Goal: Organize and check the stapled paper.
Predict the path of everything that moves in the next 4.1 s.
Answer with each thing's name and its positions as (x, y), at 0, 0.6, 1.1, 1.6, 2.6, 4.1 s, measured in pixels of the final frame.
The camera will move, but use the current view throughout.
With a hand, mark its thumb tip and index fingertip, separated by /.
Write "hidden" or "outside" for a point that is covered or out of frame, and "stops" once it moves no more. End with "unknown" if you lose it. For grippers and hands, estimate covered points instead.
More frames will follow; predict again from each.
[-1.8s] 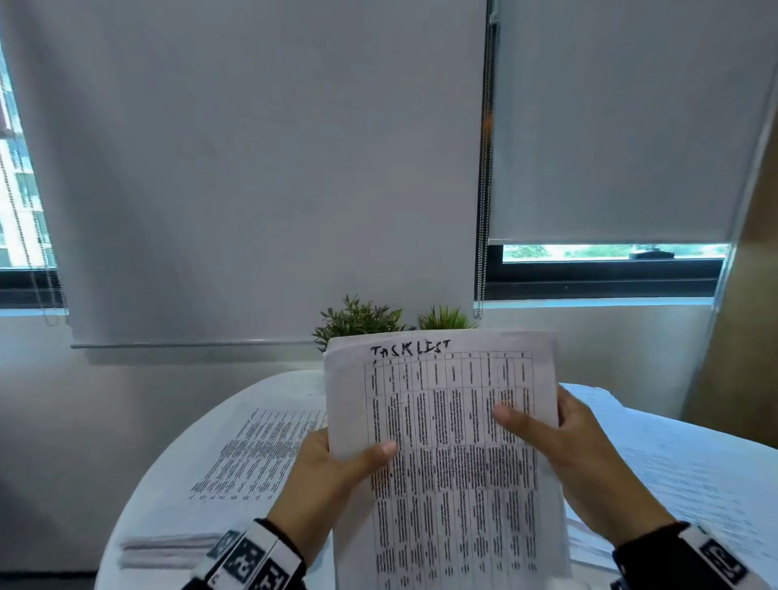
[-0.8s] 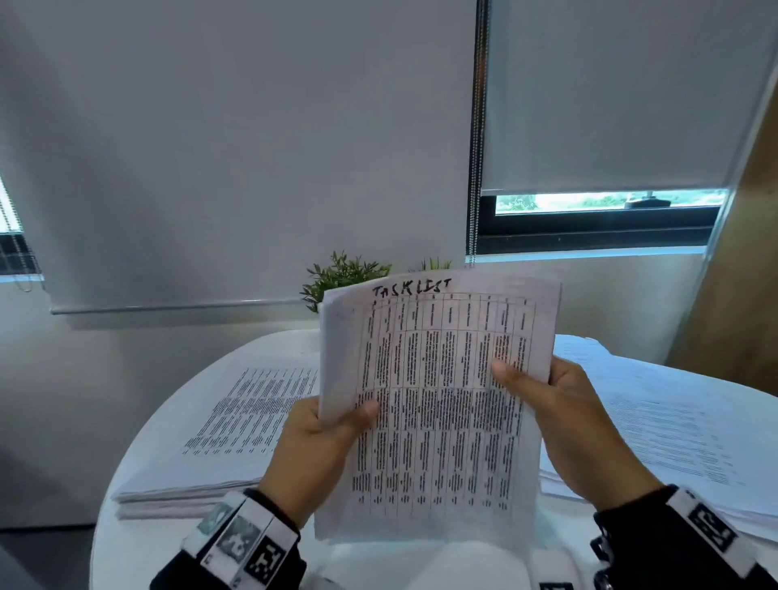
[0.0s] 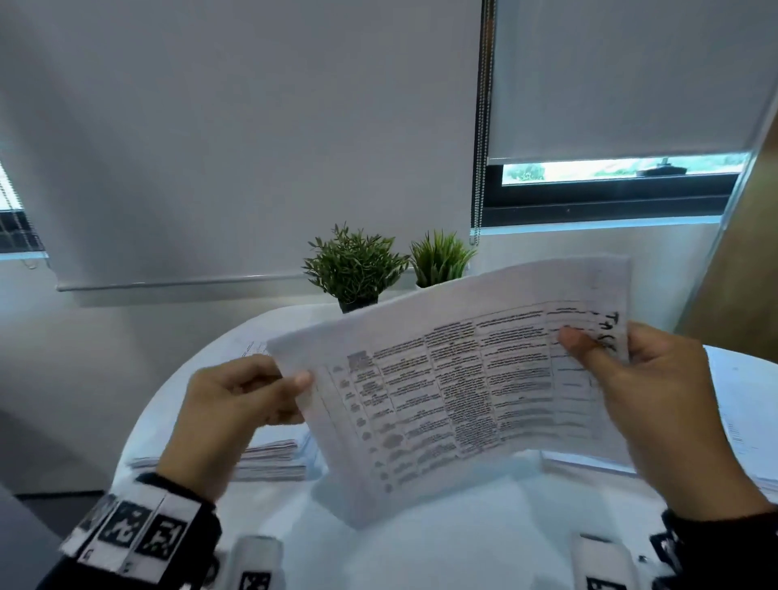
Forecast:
paper set headed TASKLIST: (462, 383) (431, 399) (435, 420) (434, 422) (291, 457) (348, 481)
blue stapler: hidden hidden hidden hidden (434, 372) (343, 300)
left hand: (323, 392)/(312, 373) (353, 387)/(345, 367) (347, 414)/(348, 382) (342, 347)/(263, 267) (216, 375)/(238, 385) (306, 397)/(316, 423)
right hand: (564, 335)/(558, 323) (530, 357)/(523, 351) (534, 376)/(518, 368) (475, 328)/(469, 326) (435, 367)/(449, 354) (334, 262)/(348, 262)

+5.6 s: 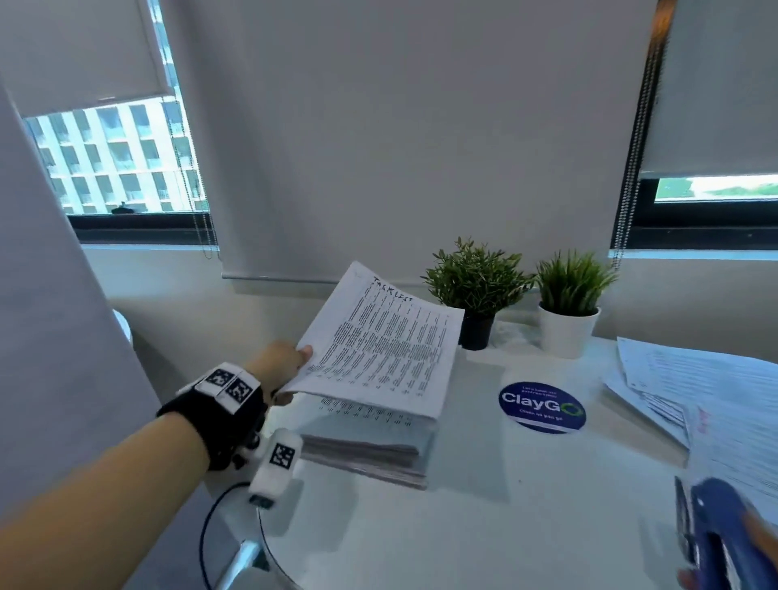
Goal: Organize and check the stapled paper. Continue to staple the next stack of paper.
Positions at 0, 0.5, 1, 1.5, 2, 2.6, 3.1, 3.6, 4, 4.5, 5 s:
blue stapler: hidden hidden hidden outside outside (770, 582) (628, 502) (562, 503) (542, 497) (543, 492) (536, 488)
paper set with red heading: (742, 456) (742, 456) (742, 456) (742, 456) outside outside outside (647, 579) stops

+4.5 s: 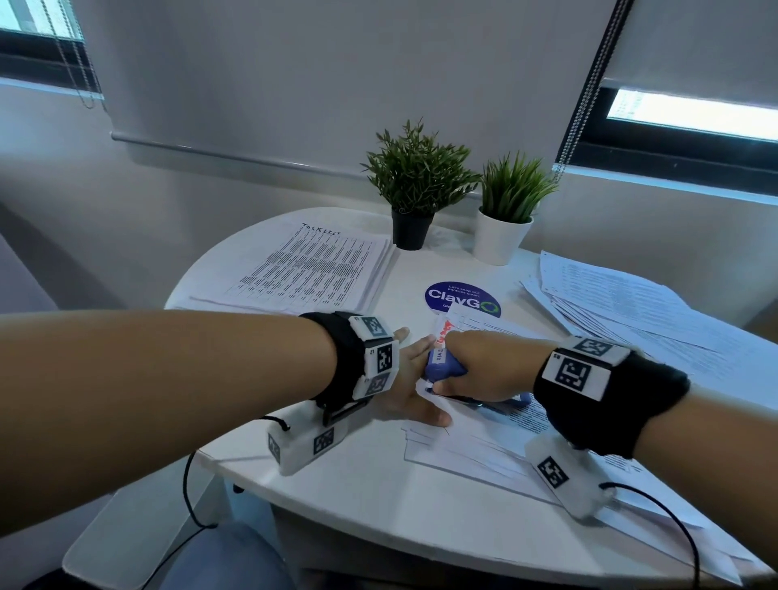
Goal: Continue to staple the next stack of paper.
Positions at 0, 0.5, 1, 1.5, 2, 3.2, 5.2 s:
blue stapler: (452, 369) (446, 366) (438, 373) (438, 366) (465, 380) (473, 370) hidden
left hand: (449, 424)/(452, 350) (451, 417)/(461, 357) (451, 412)/(453, 380) (449, 415)/(456, 375) (444, 419)/(450, 363) (444, 388)/(441, 367) unknown
right hand: (434, 385)/(460, 379) (427, 386)/(448, 354) (427, 388)/(435, 349) (425, 384)/(442, 359) (424, 384)/(449, 375) (435, 367)/(462, 364) unknown

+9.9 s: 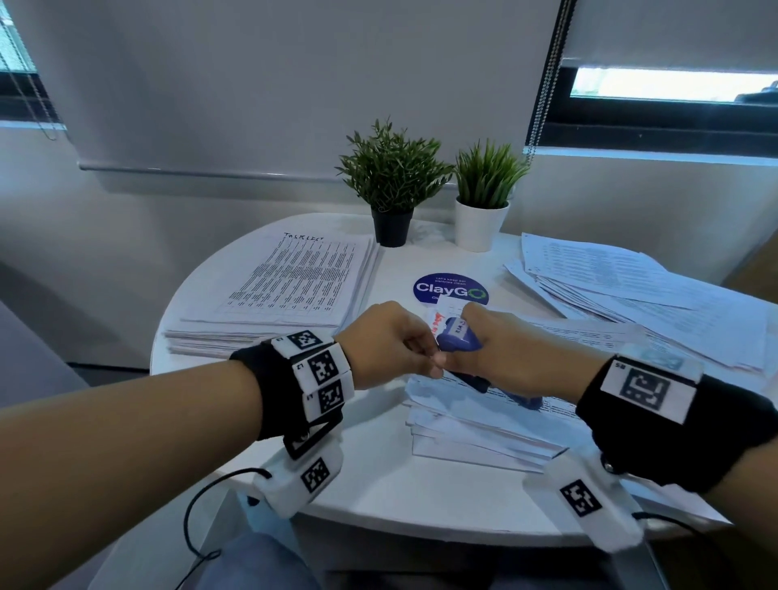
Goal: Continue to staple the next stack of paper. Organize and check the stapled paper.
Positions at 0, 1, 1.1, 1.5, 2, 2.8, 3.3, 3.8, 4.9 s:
blue stapler: (472, 353) hidden hidden hidden hidden (518, 365) (520, 274) (513, 270) (513, 270)

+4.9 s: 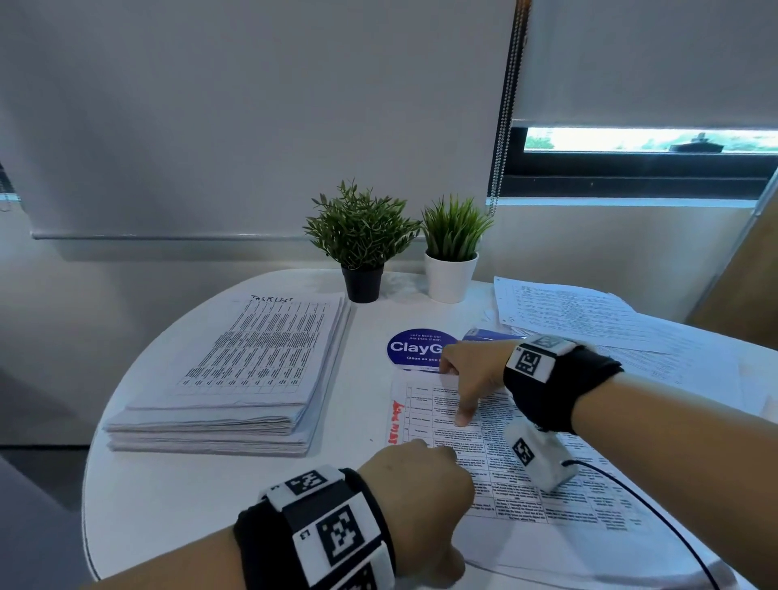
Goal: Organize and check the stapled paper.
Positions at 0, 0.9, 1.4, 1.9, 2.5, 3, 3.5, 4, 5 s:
paper set with red heading: (529, 474) (480, 347) (472, 265) (484, 357) (461, 361) (484, 406) (463, 358) (462, 418) (455, 417)
left hand: (456, 545)/(438, 506) (413, 381)/(313, 290) (373, 268)/(387, 268) (421, 333)/(414, 326) (402, 359)/(398, 367) (394, 328)/(395, 349) (352, 371)/(347, 330) (369, 424)/(363, 373) (427, 312)/(427, 302)
right hand: (457, 424)/(447, 382) (497, 281)/(502, 257) (553, 217)/(562, 192) (557, 301)/(535, 288) (525, 344)/(533, 316) (556, 319)/(547, 312) (609, 382)/(579, 326) (577, 368)/(562, 343) (477, 304)/(485, 324)

